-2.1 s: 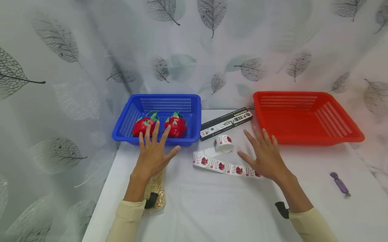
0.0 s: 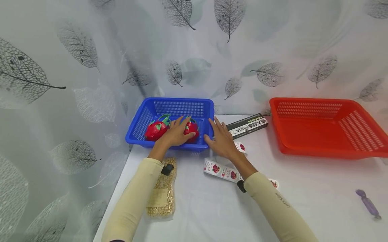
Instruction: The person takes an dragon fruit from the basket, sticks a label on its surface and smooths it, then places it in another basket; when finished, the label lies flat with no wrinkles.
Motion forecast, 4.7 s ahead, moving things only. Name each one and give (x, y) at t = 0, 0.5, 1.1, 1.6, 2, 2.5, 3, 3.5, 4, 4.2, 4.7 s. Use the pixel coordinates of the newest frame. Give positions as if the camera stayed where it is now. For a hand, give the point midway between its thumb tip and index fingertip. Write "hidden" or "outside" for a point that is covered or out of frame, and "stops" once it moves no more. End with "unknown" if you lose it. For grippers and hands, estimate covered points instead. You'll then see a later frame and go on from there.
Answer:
red toy dragon fruit with green leaves: (191, 130) (192, 128) (193, 127) (193, 126) (192, 123) (194, 119) (196, 134) (205, 161) (212, 187) (215, 194) (217, 202)
left hand: (194, 125) (197, 127) (197, 128) (198, 129) (197, 126) (198, 121) (200, 135) (209, 164) (217, 188) (220, 196) (222, 205)

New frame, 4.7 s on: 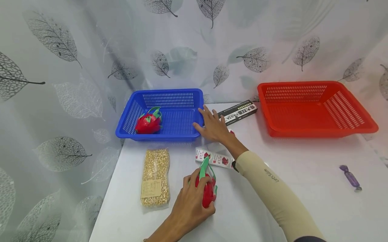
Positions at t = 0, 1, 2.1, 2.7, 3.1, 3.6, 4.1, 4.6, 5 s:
red toy dragon fruit with green leaves: (207, 188) (212, 177) (213, 172) (209, 184) stops
left hand: (213, 191) (219, 178) (219, 170) (214, 155) (228, 161) (234, 165) (232, 166) (229, 169) (229, 169)

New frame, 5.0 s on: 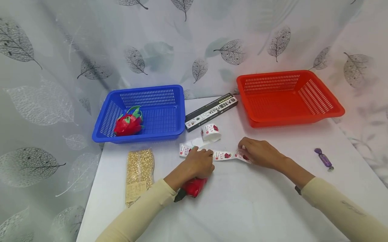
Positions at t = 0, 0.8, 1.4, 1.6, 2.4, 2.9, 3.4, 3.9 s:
white sticker label with dragon fruit print: (243, 157) (246, 136) (228, 143) (223, 147) (190, 172) (180, 178) (179, 182) (182, 181)
left hand: (213, 163) (213, 163) (213, 156) (208, 152) (193, 162) (187, 166) (185, 168) (184, 170)
right hand: (243, 152) (255, 134) (238, 139) (233, 142) (206, 157) (198, 165) (198, 166) (197, 168)

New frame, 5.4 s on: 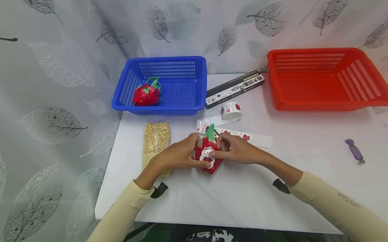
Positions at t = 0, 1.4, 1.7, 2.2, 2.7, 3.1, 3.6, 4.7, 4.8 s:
red toy dragon fruit with green leaves: (208, 154) (209, 154) (206, 154) (223, 146) (290, 97) (310, 73) (300, 80) (296, 86) (295, 87)
white sticker label with dragon fruit print: (207, 157) (209, 157) (208, 160) (229, 151) (302, 99) (319, 70) (303, 76) hidden hidden
left hand: (205, 157) (196, 135) (194, 140) (203, 153) (204, 154) (205, 156) unknown
right hand: (217, 153) (207, 149) (199, 154) (219, 146) (285, 93) (308, 69) (296, 78) (287, 90) (287, 90)

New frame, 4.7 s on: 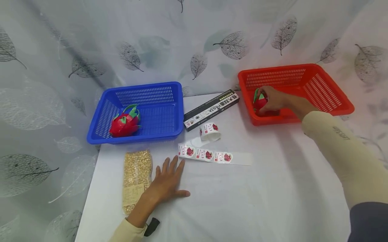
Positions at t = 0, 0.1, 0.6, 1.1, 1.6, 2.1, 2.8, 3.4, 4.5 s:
white sticker label with dragon fruit print: hidden hidden (266, 98) (266, 100) (270, 102) (273, 104) stops
right hand: (259, 105) (259, 104) (258, 100) (258, 101) (255, 88) (194, 101) (178, 115) stops

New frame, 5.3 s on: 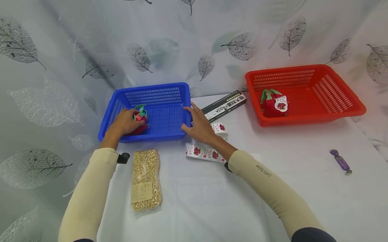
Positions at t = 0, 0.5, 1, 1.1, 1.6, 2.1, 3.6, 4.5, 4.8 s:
red toy dragon fruit with green leaves: (138, 122) (137, 123) (137, 122) (137, 122) (140, 122) (140, 122) (171, 136) (202, 156) (201, 155)
left hand: (143, 117) (142, 116) (143, 116) (143, 116) (145, 116) (145, 117) (179, 130) (210, 159) (209, 156)
right hand: (185, 116) (186, 116) (186, 116) (186, 116) (186, 116) (185, 116) (208, 102) (230, 115) (227, 129)

